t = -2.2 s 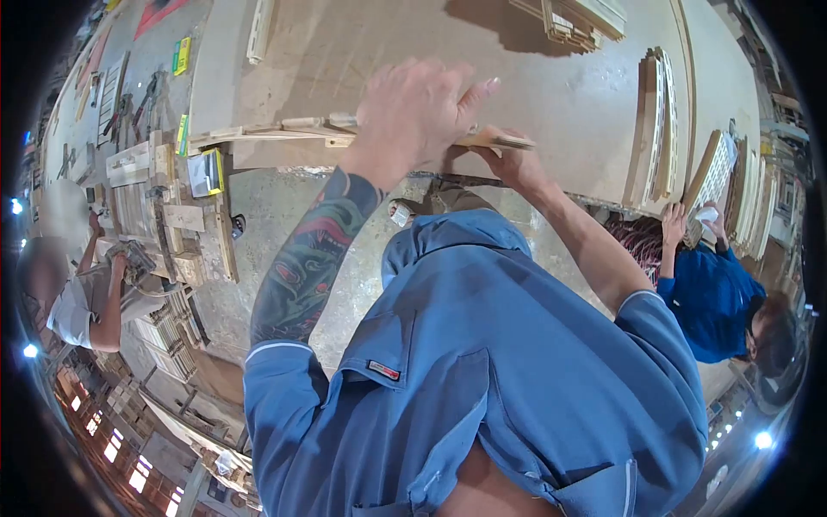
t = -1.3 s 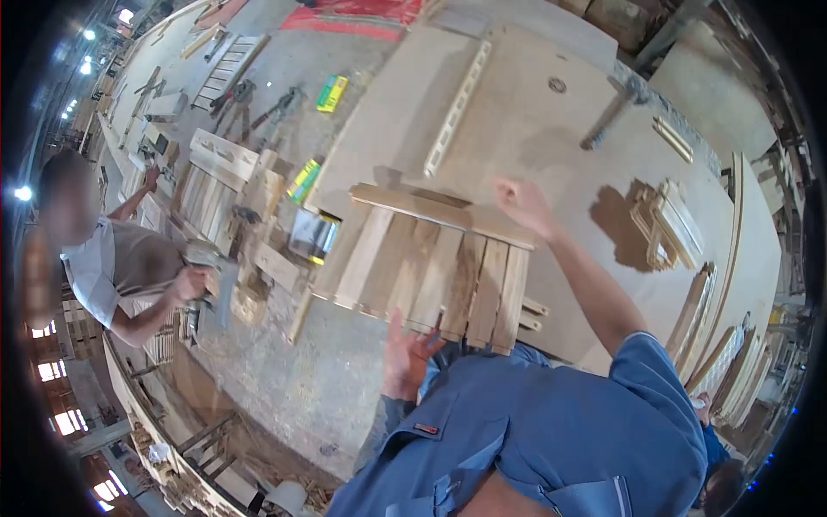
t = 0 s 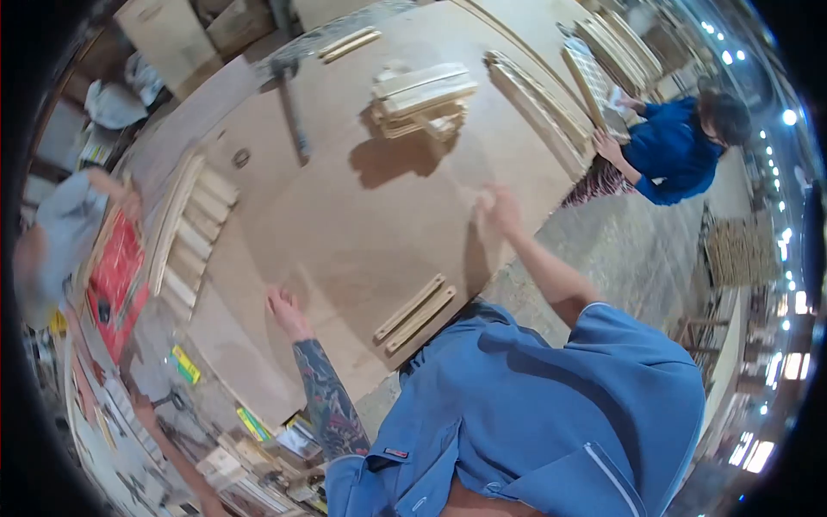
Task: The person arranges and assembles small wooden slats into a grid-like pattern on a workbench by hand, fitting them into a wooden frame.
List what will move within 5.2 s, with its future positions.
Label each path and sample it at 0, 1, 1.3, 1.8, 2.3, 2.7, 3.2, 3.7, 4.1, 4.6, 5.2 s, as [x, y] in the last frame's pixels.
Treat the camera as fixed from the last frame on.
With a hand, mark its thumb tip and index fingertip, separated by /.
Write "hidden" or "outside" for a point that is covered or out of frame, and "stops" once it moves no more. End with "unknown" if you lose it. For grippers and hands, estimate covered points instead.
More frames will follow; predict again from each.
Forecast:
long slotted wooden rail: [532, 116] [426, 255] [267, 301] [404, 336] [415, 316] stops
long slotted wooden rail: [541, 110] [434, 258] [279, 294] [250, 292] stops
left hand: [269, 287]/[269, 288] [427, 293]/[405, 286] [303, 326]/[284, 340] [399, 346]/[389, 333] [404, 249]/[380, 228] [388, 80]/[372, 90] [389, 264]/[385, 265] [380, 239]/[352, 245] [356, 253]/[331, 259] [327, 283]/[308, 285] [327, 286]/[307, 279]
right hand: [478, 202]/[485, 186] [513, 234]/[508, 224] [466, 284]/[459, 272] [457, 290]/[431, 262] [452, 221]/[444, 197] [402, 99]/[394, 111] [423, 214]/[420, 206] [391, 234]/[399, 215] [407, 214]/[416, 200] [430, 202]/[440, 184] [433, 203]/[429, 186]

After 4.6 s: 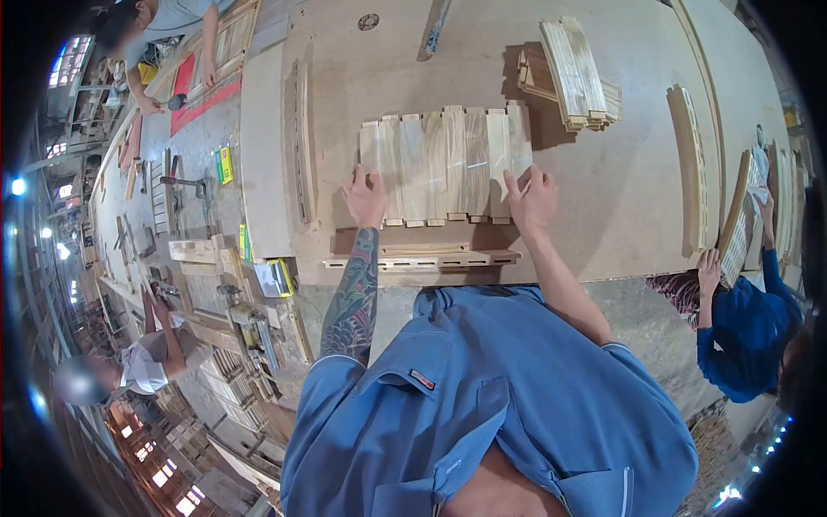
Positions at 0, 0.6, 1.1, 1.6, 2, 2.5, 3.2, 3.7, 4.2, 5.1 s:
short wooden slat: [371, 174] [367, 178] [333, 208] [333, 208] [333, 208] [315, 203] [270, 270] [270, 270] [270, 270] [319, 204]
short wooden slat: [477, 164] [477, 164] [473, 175] [342, 218] [299, 267] hidden hidden hidden hidden hidden
short wooden slat: [499, 165] [499, 165] [499, 165] [499, 165] [499, 165] [499, 165] [492, 153] [407, 210] [358, 238] hidden
left hand: [372, 178]/[355, 168] [372, 180]/[361, 162] [331, 253]/[323, 241] [266, 260]/[263, 247] [239, 265]/[243, 240] [273, 260]/[271, 241] [291, 268]/[288, 254] [285, 268]/[286, 252] [269, 269]/[281, 252] [306, 272]/[305, 255]
right hand: [513, 177]/[536, 169] [515, 181]/[524, 162] [474, 216]/[493, 208] [336, 262]/[337, 244] [336, 271]/[335, 264] [367, 225]/[368, 201] [479, 174]/[508, 162] [389, 232]/[394, 220] [348, 268]/[345, 257] [344, 206]/[357, 200]

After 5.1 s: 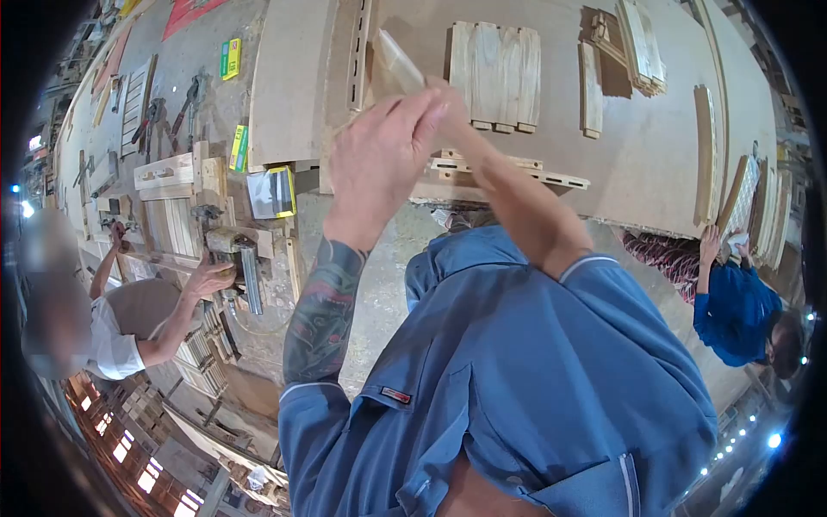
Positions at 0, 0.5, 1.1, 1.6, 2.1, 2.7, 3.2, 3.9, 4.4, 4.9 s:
short wooden slat: [407, 71] [477, 147] [467, 153] hidden hidden hidden hidden hidden hidden hidden
short wooden slat: [461, 71] [461, 71] [461, 71] [435, 70] [491, 163] hidden hidden hidden hidden hidden
short wooden slat: [485, 75] [485, 75] [485, 75] [485, 75] [485, 75] [509, 60] [516, 80] stops
short wooden slat: [508, 79] [508, 79] [508, 79] [508, 79] [508, 79] [529, 63] [530, 78] [552, 92] [552, 92] [546, 85]
short wooden slat: [529, 79] [529, 79] [529, 79] [529, 79] [529, 79] [551, 65] [564, 76] [565, 148] [510, 177] hidden
left hand: [445, 111]/[432, 97] [440, 112]/[429, 92] [467, 107]/[449, 83] [505, 125]/[466, 103] [507, 129]/[459, 100] [548, 136]/[507, 112] [554, 141]/[510, 111] [545, 138]/[506, 109] [590, 135]/[555, 105] [595, 144]/[567, 130]
right hand: [415, 93]/[427, 92] [460, 169]/[456, 154] [467, 158]/[454, 138] [461, 105]/[463, 91] [485, 179]/[485, 160] [491, 109]/[507, 72] [517, 96]/[545, 80] [528, 167]/[525, 156] [518, 184]/[514, 168] [521, 99]/[521, 97]

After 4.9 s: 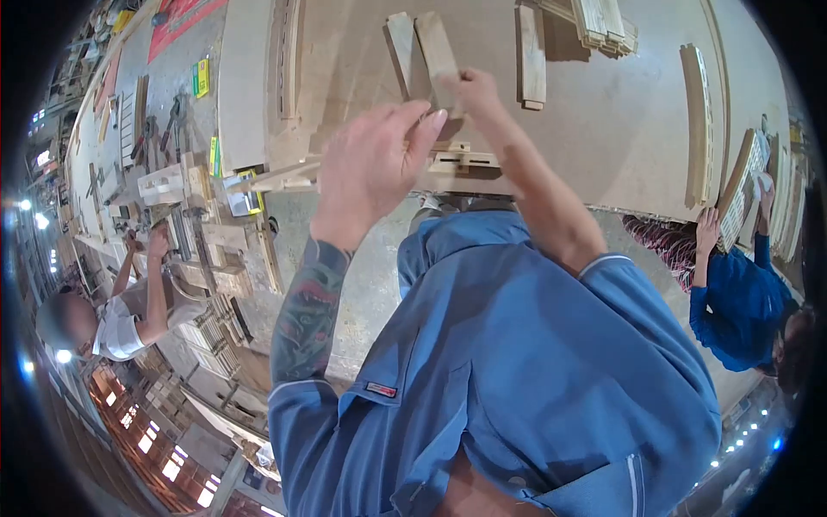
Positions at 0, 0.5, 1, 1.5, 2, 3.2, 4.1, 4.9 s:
long slotted wooden rail: [433, 155] [433, 155] [433, 155] [433, 155] [433, 155] [463, 160] [380, 145] outside
long slotted wooden rail: [289, 54] [289, 54] [289, 54] [289, 54] [289, 54] [289, 54] [289, 54] outside
short wooden slat: hidden hidden hidden hidden hidden hidden [289, 248] [248, 17]
short wooden slat: hidden hidden hidden hidden hidden hidden [299, 262] [260, 1]
short wooden slat: [407, 58] [407, 58] [407, 58] [463, 50] [529, 141] [510, 151] [442, 218] outside
short wooden slat: [439, 62] [469, 162] [447, 174] [447, 174] [447, 174] [447, 174] [392, 230] outside
short wooden slat: hidden hidden hidden hidden hidden hidden [338, 251] outside
short wooden slat: hidden hidden hidden hidden hidden hidden [242, 261] [218, 44]
short wooden slat: hidden hidden hidden hidden hidden hidden [259, 260] [232, 32]
short wooden slat: [531, 57] [531, 57] [531, 57] [531, 57] [531, 57] [586, 150] [472, 229] outside
left hand: [439, 123]/[422, 113] [440, 124]/[423, 116] [439, 126]/[413, 112] [444, 126]/[420, 112] [449, 130]/[417, 108] [454, 130]/[422, 102] [285, 263]/[320, 227] [302, 21]/[328, 16]
right hand: [436, 80]/[446, 77] [456, 164]/[453, 151] [472, 137]/[460, 117] [472, 92]/[474, 91] [503, 160]/[498, 146] [536, 159]/[534, 147] [509, 137]/[494, 122] [519, 117]/[523, 110]

